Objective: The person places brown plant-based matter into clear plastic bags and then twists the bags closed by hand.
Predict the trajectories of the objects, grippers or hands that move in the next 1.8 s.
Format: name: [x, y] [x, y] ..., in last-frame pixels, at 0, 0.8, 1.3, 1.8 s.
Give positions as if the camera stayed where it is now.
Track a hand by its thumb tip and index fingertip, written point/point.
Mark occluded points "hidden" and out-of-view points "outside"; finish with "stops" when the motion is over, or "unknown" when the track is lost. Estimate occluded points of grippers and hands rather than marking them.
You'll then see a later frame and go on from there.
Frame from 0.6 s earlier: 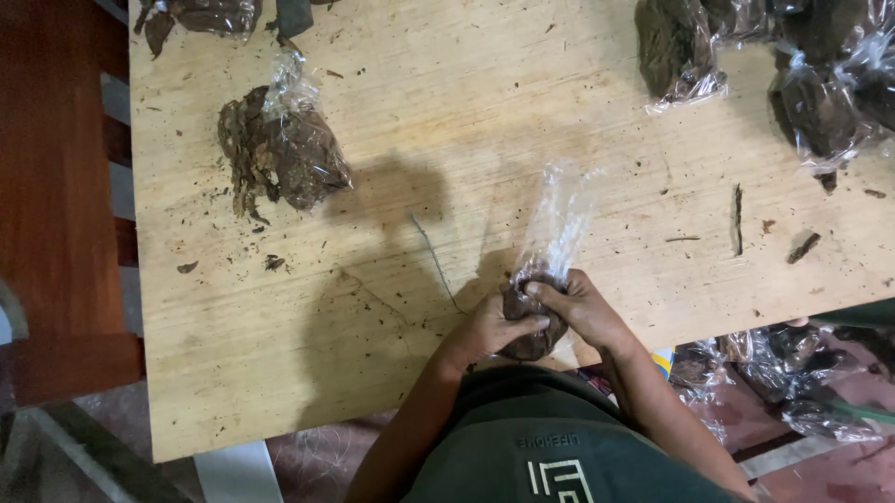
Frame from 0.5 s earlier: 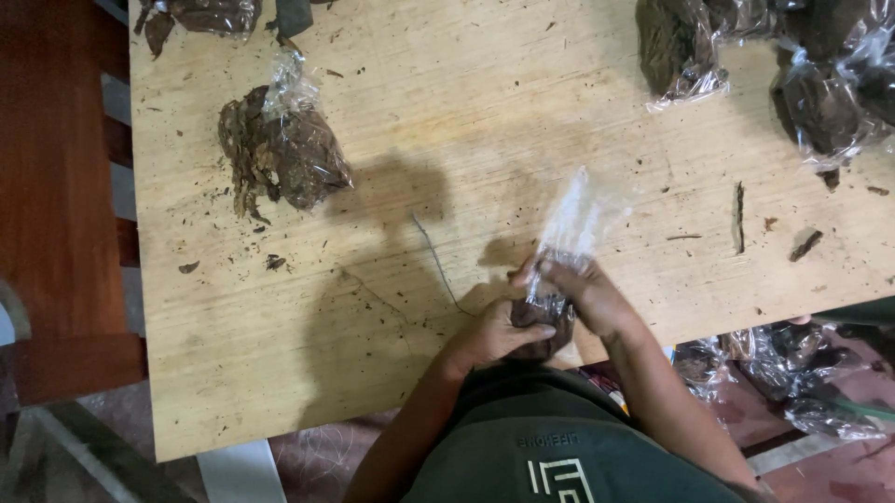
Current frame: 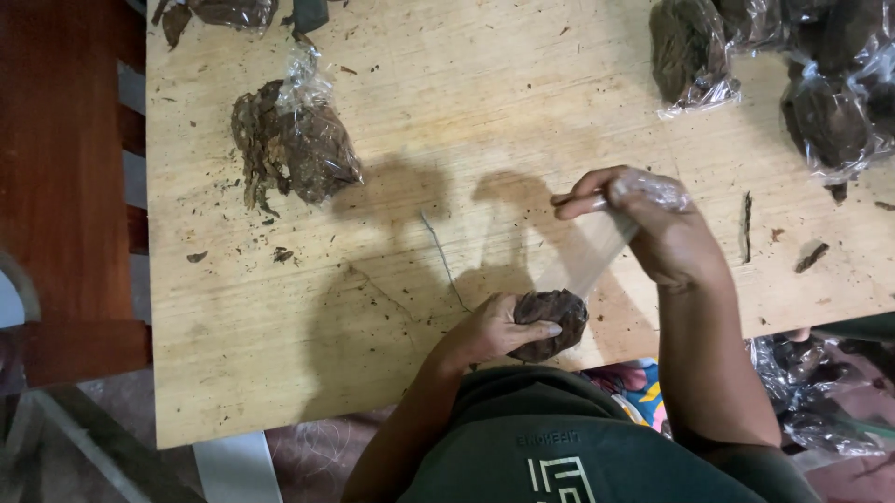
clear plastic bag of brown leaves: [555, 310] [497, 249] [502, 267] [494, 275]
left hand: [558, 329]/[559, 328] [519, 259]/[515, 255] [515, 238]/[525, 232] [506, 240]/[522, 254]
right hand: [615, 189]/[583, 192] [522, 277]/[509, 264] [520, 296]/[509, 276] [512, 302]/[512, 280]

